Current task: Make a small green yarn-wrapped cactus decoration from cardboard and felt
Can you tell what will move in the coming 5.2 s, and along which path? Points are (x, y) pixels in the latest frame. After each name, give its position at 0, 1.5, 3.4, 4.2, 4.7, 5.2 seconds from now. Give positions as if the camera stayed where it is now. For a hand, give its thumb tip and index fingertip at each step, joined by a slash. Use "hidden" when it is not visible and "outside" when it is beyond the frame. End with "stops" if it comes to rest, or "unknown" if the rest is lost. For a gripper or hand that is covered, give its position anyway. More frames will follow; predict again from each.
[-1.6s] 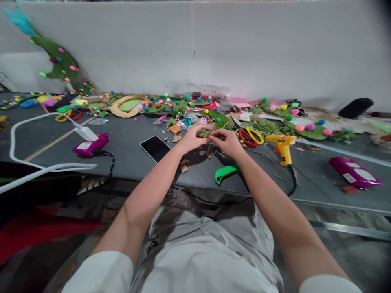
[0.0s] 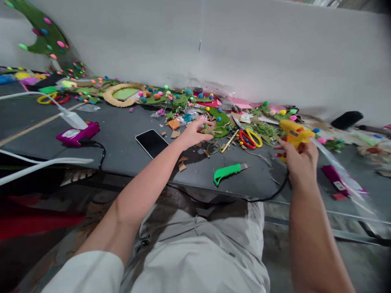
yellow hot glue gun: (296, 135) (240, 142) (292, 149) stops
right hand: (281, 141)/(281, 138) (228, 148)/(232, 153) (276, 149)/(285, 153) (217, 135)/(217, 134) (216, 138)/(212, 134) (214, 136)/(214, 136)

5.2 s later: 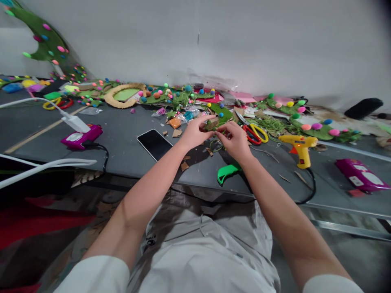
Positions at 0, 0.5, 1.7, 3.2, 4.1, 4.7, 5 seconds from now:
small yarn-wrapped cardboard cactus: (210, 125) (210, 126) (211, 126) (213, 126) (201, 122) (196, 120) (193, 116)
left hand: (217, 134)/(217, 117) (216, 135)/(218, 118) (216, 136)/(219, 119) (216, 132)/(220, 120) (210, 127)/(208, 126) (205, 118)/(202, 117) (200, 114)/(197, 113)
right hand: (217, 133)/(217, 133) (220, 131)/(219, 133) (217, 132)/(217, 133) (221, 128)/(219, 132) (221, 145)/(224, 146) (246, 118)/(246, 124) (225, 141)/(222, 139)

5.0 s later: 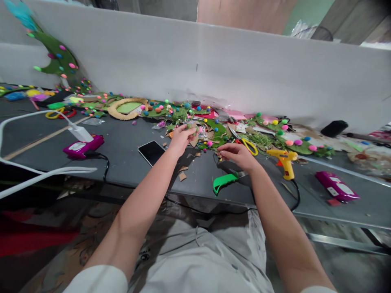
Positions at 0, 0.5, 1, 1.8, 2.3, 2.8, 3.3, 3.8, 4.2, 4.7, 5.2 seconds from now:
small yarn-wrapped cardboard cactus: (192, 131) (191, 130) (194, 132) (194, 132) (194, 132) (201, 130) (201, 130) stops
red and yellow handled scissors: (244, 143) (244, 143) (244, 142) (256, 122) (261, 115) (254, 112) (236, 117) (239, 117) stops
left hand: (198, 129)/(196, 128) (197, 129)/(195, 128) (200, 131)/(197, 129) (201, 131)/(198, 130) (202, 131)/(199, 131) (206, 132)/(203, 132) stops
right hand: (220, 154)/(217, 152) (236, 149)/(234, 150) (240, 152)/(242, 154) unknown

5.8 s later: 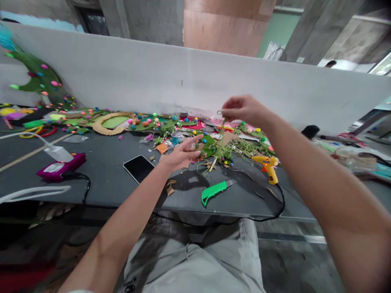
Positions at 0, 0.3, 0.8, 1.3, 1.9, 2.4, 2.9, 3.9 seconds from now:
small yarn-wrapped cardboard cactus: (191, 149) (191, 169) (194, 176) stops
tangled bunch of green yarn: (225, 148) (212, 152) (214, 158) (210, 151) (212, 152) (212, 153) (211, 153) (202, 156)
left hand: (201, 152)/(203, 137) (194, 175)/(195, 169) (211, 154)/(209, 153) (192, 137)/(191, 135) (199, 144)/(198, 141) (196, 142)/(197, 145) (194, 139)/(195, 144) (185, 129)/(182, 146)
right hand: (220, 112)/(223, 111) (216, 140)/(217, 136) (220, 147)/(219, 143) (221, 155)/(224, 154) (252, 131)/(251, 138) (276, 122)/(265, 130) (279, 132)/(269, 133) (201, 156)/(203, 161)

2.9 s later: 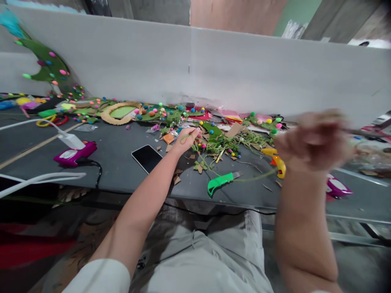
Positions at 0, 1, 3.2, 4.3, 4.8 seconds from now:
tangled bunch of green yarn: (219, 144) (208, 147) (220, 142) (217, 144) (211, 148)
left hand: (201, 129)/(201, 135) (192, 118)/(189, 136) (191, 128)/(196, 132) (178, 122)/(176, 115) (209, 142)/(211, 139)
right hand: (300, 119)/(287, 120) (209, 147)/(210, 151) (325, 170)/(327, 163) (230, 126)/(228, 129) (209, 139)/(208, 140)

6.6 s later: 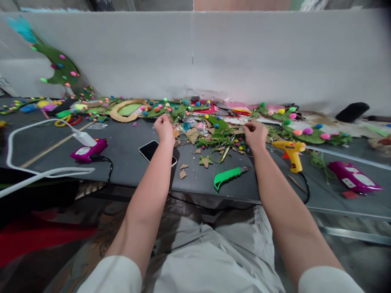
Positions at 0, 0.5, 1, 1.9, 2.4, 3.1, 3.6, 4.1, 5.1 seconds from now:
tangled bunch of green yarn: (218, 141) (215, 140) (215, 138) (216, 137) (220, 136) (257, 116) (258, 132) stops
green yarn strand: hidden hidden (201, 128) (205, 118) (184, 146) (176, 134) (182, 134) (192, 135) (185, 135)
left hand: (168, 112)/(174, 121) (190, 112)/(190, 115) (193, 115)/(198, 123) (200, 115)/(204, 122) (173, 108)/(173, 116) (170, 110)/(174, 114) (187, 112)/(190, 116) (202, 122)/(203, 127) (193, 116)/(191, 125)
right hand: (244, 127)/(243, 126) (222, 130)/(224, 121) (220, 120)/(220, 123) (215, 128)/(215, 123) (220, 134)/(217, 132) (262, 90)/(266, 96) (235, 124)/(235, 121) (212, 134)/(211, 133) (212, 138)/(210, 127)

